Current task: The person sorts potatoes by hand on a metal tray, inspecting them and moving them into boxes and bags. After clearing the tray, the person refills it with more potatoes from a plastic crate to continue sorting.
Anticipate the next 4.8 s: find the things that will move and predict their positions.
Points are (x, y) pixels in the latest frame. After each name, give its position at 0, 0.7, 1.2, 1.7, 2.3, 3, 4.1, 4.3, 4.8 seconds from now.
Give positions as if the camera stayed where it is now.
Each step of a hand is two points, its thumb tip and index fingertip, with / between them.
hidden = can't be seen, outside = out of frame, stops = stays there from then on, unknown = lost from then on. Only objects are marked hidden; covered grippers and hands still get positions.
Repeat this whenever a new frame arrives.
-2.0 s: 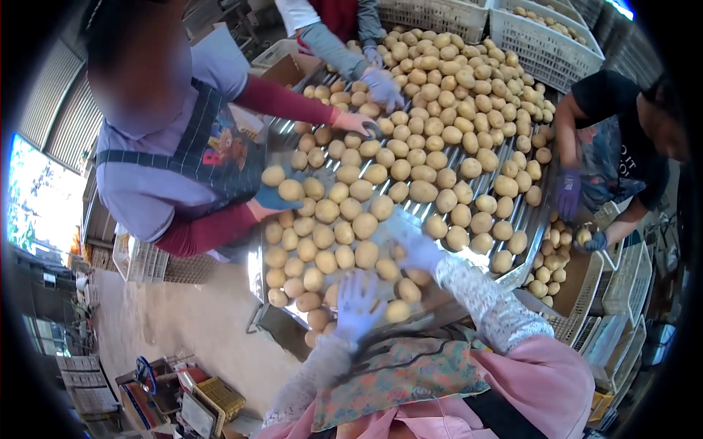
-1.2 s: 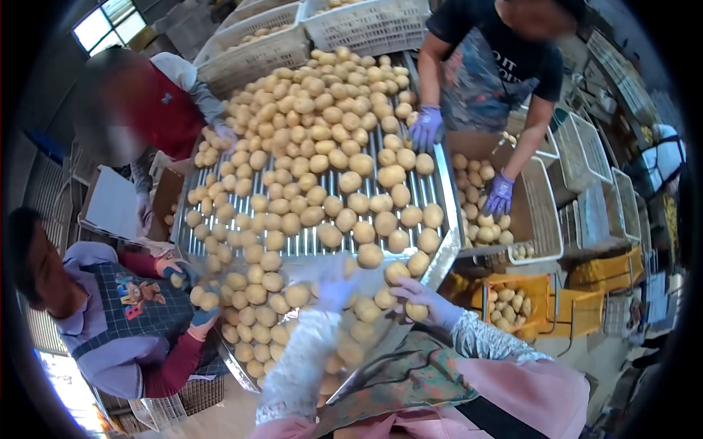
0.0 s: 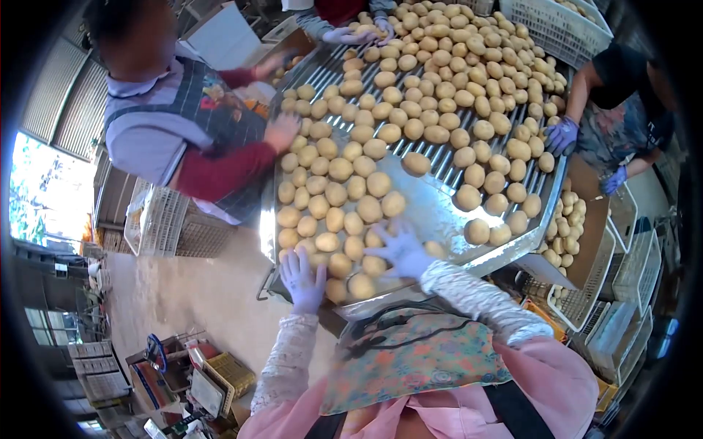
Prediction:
left hand: (323, 268)/(303, 249) (387, 239)/(371, 215) (326, 254)/(309, 234) (337, 250)/(320, 231) (329, 250)/(322, 236) (328, 247)/(310, 228) (340, 251)/(325, 235) (358, 259)/(348, 235) (386, 202)/(365, 176)
right hand: (383, 274)/(373, 252) (458, 206)/(464, 177) (368, 291)/(353, 272) (438, 235)/(435, 213) (403, 242)/(392, 232) (399, 207)/(390, 191) (368, 285)/(352, 271) (419, 253)/(410, 243) (420, 123)/(424, 102)

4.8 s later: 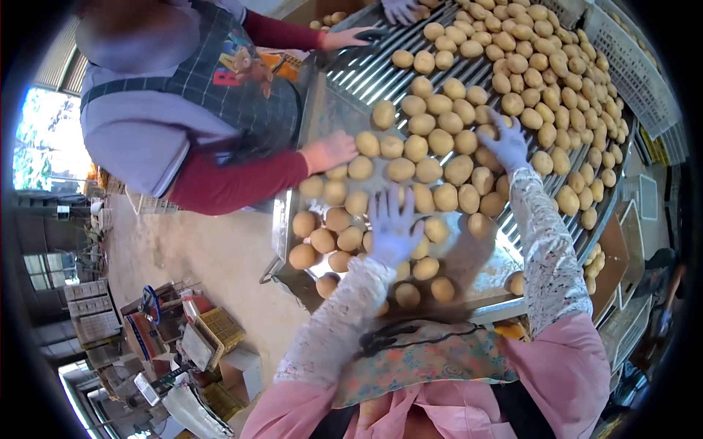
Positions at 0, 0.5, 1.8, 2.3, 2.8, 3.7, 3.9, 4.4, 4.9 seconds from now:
gray-green bag on a wire frame: (299, 285) (299, 285) (299, 285) (299, 285) (299, 285) (310, 294) stops
left hand: (421, 223)/(404, 189) (359, 304)/(351, 275) (364, 274)/(356, 245) (366, 305)/(366, 278) (333, 254)/(318, 235) (333, 334)/(326, 326) (334, 336)/(326, 325) (331, 339)/(322, 324) (325, 336)/(322, 324)
right hand: (479, 136)/(489, 111) (445, 296)/(444, 265) (516, 292)/(500, 281) (486, 300)/(482, 279) (385, 311)/(361, 302) (407, 296)/(389, 276) (423, 306)/(405, 278) (356, 309)/(339, 296) (406, 306)/(405, 260)

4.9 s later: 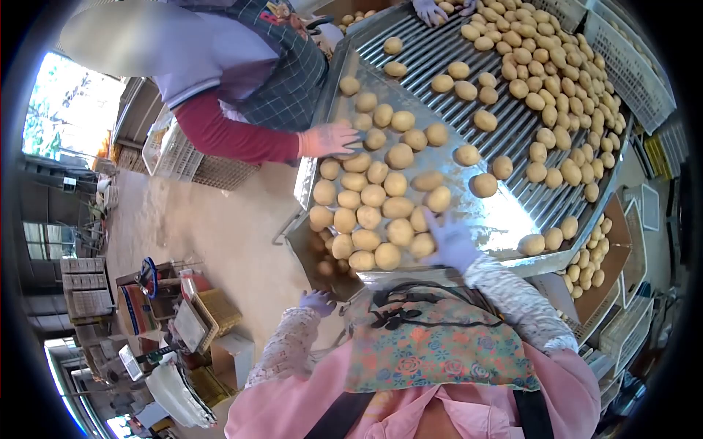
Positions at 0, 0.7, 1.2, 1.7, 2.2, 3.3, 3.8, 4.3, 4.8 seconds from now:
gray-green bag on a wire frame: (324, 258) (336, 268) (336, 268) (328, 262) (329, 259) (329, 260) (332, 262) (334, 272) (324, 251)
left hand: (334, 304)/(331, 293) (345, 192)/(336, 176) (332, 250)/(330, 238) (344, 303)/(334, 294) (342, 305)/(332, 293) (344, 309)/(331, 297) (344, 310)/(334, 301) (331, 256)/(336, 246) (397, 236)/(410, 234)
right hand: (424, 262)/(425, 212) (392, 270)/(379, 229) (443, 161)/(447, 131) (380, 218)/(374, 183) (462, 262)/(461, 208) (388, 217)/(384, 183) (376, 217)/(366, 190) (632, 263)/(644, 266) (649, 167)/(660, 154)

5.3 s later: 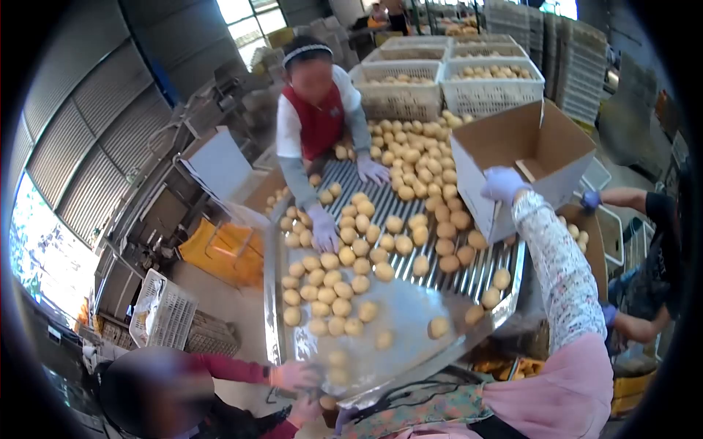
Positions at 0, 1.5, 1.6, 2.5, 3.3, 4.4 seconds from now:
white cardboard box with green lettering: (521, 167) (547, 271) (547, 267) (536, 278) stops
gray-green bag on a wire frame: (324, 408) (308, 398) (308, 397) (225, 335) stops
gray-green bag on a wire frame: hidden hidden hidden outside (327, 405) (313, 393)
yellow potato: (475, 315) (475, 315) (475, 315) (471, 315) (433, 331) (433, 335)
left hand: (313, 403)/(314, 398) (354, 405)/(357, 403) (345, 394)/(352, 399) outside (333, 351)/(334, 345) (361, 426)/(360, 426)
right hand: (485, 190)/(487, 183) (567, 320)/(566, 317) (568, 317)/(566, 314) (492, 299)/(483, 290) (440, 341)/(428, 330) (441, 336)/(431, 327)

